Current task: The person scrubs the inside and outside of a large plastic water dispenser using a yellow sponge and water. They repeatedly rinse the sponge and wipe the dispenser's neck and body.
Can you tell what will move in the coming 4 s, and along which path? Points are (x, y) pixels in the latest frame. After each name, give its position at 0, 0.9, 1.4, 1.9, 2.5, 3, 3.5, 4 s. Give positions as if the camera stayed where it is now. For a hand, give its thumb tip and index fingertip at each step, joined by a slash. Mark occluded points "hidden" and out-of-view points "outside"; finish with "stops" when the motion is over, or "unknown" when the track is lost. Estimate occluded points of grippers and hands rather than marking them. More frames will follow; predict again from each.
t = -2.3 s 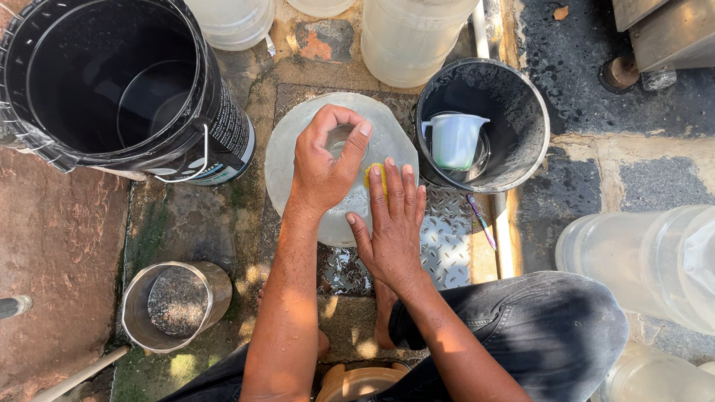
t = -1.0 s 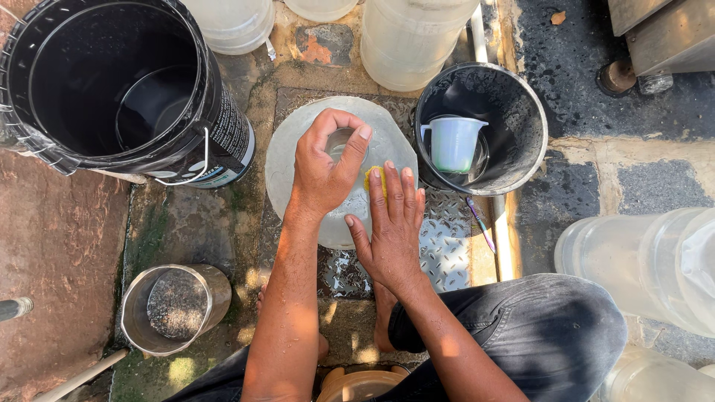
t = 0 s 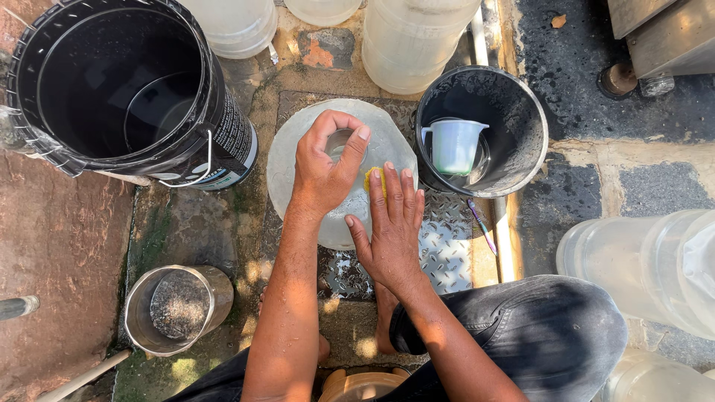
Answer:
yellow sponge: (374, 180) (377, 175) (374, 173) (370, 171) (337, 213) (327, 157) (315, 182) (286, 180)
large clear plastic water jug: (343, 174) (336, 185) (347, 194) (339, 205) (324, 188) (332, 184) (341, 169) (339, 174)
left hand: (365, 129)/(358, 131) (367, 116)/(364, 114) (361, 105)/(356, 104) (328, 157)/(314, 121) (334, 224)/(328, 205) (324, 178)/(317, 139) (319, 199)/(317, 179) (284, 189)/(279, 168)
right hand: (349, 218)/(377, 172) (356, 208)/(380, 164) (358, 191)/(384, 139) (359, 191)/(377, 151) (348, 163)/(376, 126) (346, 169)/(328, 122) (346, 173)/(340, 124) (344, 174)/(341, 125)

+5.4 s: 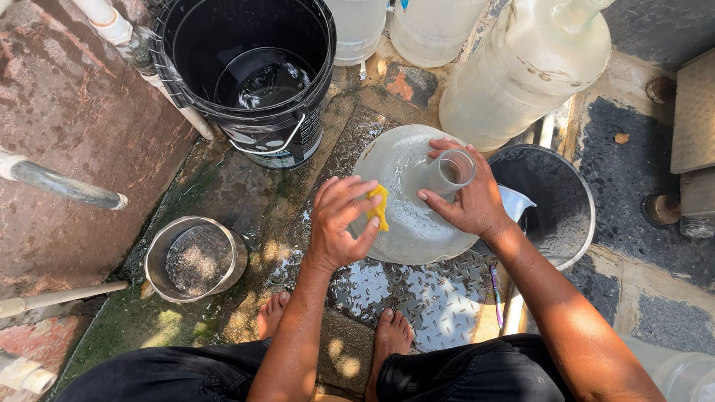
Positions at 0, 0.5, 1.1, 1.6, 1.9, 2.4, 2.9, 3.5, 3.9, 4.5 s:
yellow sponge: (378, 207) (366, 199) (390, 212) (373, 192) (375, 193) (375, 193) (378, 195) (388, 192) (387, 192) (362, 187)
left hand: (374, 218)/(378, 199) (370, 208)/(368, 192) (387, 224)/(389, 204) (371, 206)/(370, 181) (373, 207)/(374, 183) (372, 206)/(374, 183) (373, 208)/(377, 184) (386, 208)/(387, 180) (386, 210)/(390, 184) (363, 196)/(356, 177)

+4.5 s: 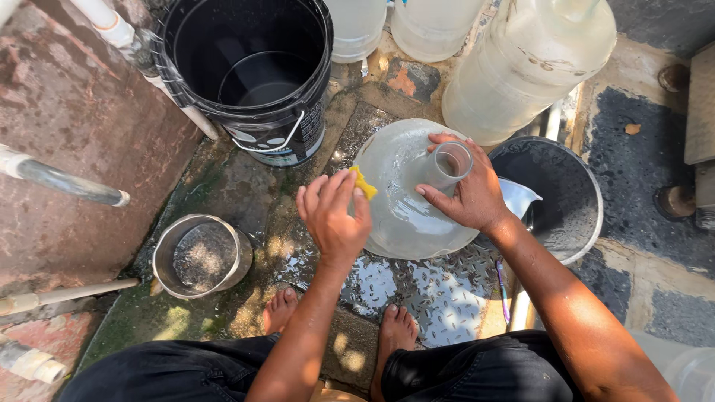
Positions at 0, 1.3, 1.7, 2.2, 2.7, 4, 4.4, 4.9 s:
yellow sponge: (362, 183) (339, 170) (349, 158) (383, 192) (383, 192) (378, 211) (391, 204) (398, 212)
large clear plastic water jug: (416, 189) (396, 202) (397, 202) (400, 202) (399, 201) (400, 208) stops
left hand: (362, 193)/(356, 173) (360, 183)/(339, 160) (358, 177)/(345, 147) (373, 218)/(375, 178) (372, 191)/(382, 170) (360, 189)/(364, 185) (354, 185)/(375, 177) (379, 207)/(375, 192)
right hand: (419, 191)/(431, 150) (425, 208)/(425, 161) (428, 208)/(427, 166) (425, 209)/(426, 166) (425, 208)/(426, 165) (403, 222)/(394, 217) (430, 203)/(410, 206) (424, 228)/(424, 220)

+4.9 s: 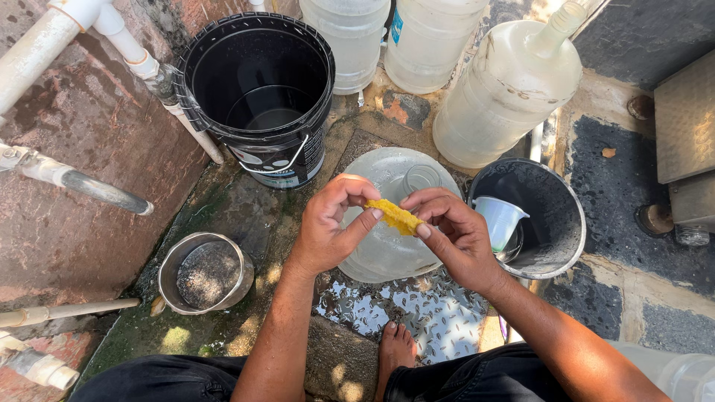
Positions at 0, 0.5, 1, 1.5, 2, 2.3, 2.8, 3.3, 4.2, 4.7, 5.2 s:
yellow sponge: (395, 216) (391, 218) (393, 223) (394, 205) (391, 207) (392, 214) (384, 203) (384, 199) (387, 210) (377, 202) (370, 203)
left hand: (378, 212)/(374, 197) (381, 227)/(372, 210) (374, 221)/(385, 217) (393, 232)/(393, 200) (379, 220)/(388, 197) (373, 206)/(377, 202) (388, 210)/(377, 205) (375, 198)/(373, 179) (384, 221)/(381, 201) (372, 203)/(358, 185) (361, 194)/(351, 182)
right hand: (420, 229)/(419, 222) (418, 217)/(417, 203) (418, 210)/(410, 200) (395, 227)/(400, 215) (414, 207)/(396, 214) (410, 209)/(398, 210) (395, 224)/(390, 202) (399, 212)/(394, 204) (404, 199)/(395, 194) (396, 205)/(391, 190) (389, 215)/(389, 200)

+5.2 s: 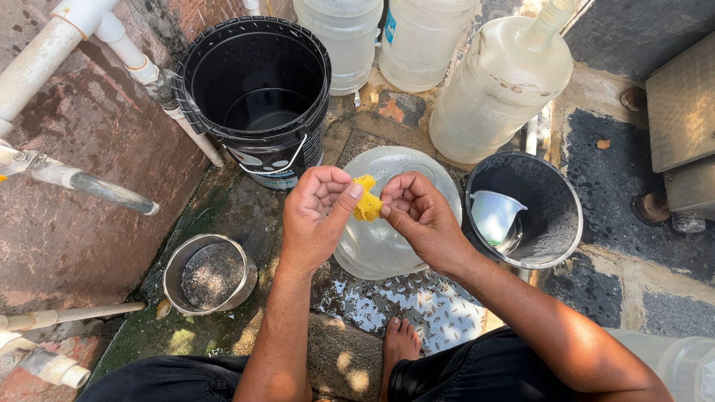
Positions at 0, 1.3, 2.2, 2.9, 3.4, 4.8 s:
yellow sponge: (366, 199) (411, 215) (446, 204) (429, 234) stops
left hand: (357, 190)/(347, 179) (373, 215)/(368, 189) (371, 217)/(365, 194) (370, 220)/(365, 195) (448, 194)/(432, 151) (439, 209)/(423, 169)
right hand: (385, 210)/(385, 195) (418, 233)/(427, 227) (452, 213)/(447, 200) (436, 246)/(433, 229) (439, 249)/(438, 231) (429, 250)/(430, 228)

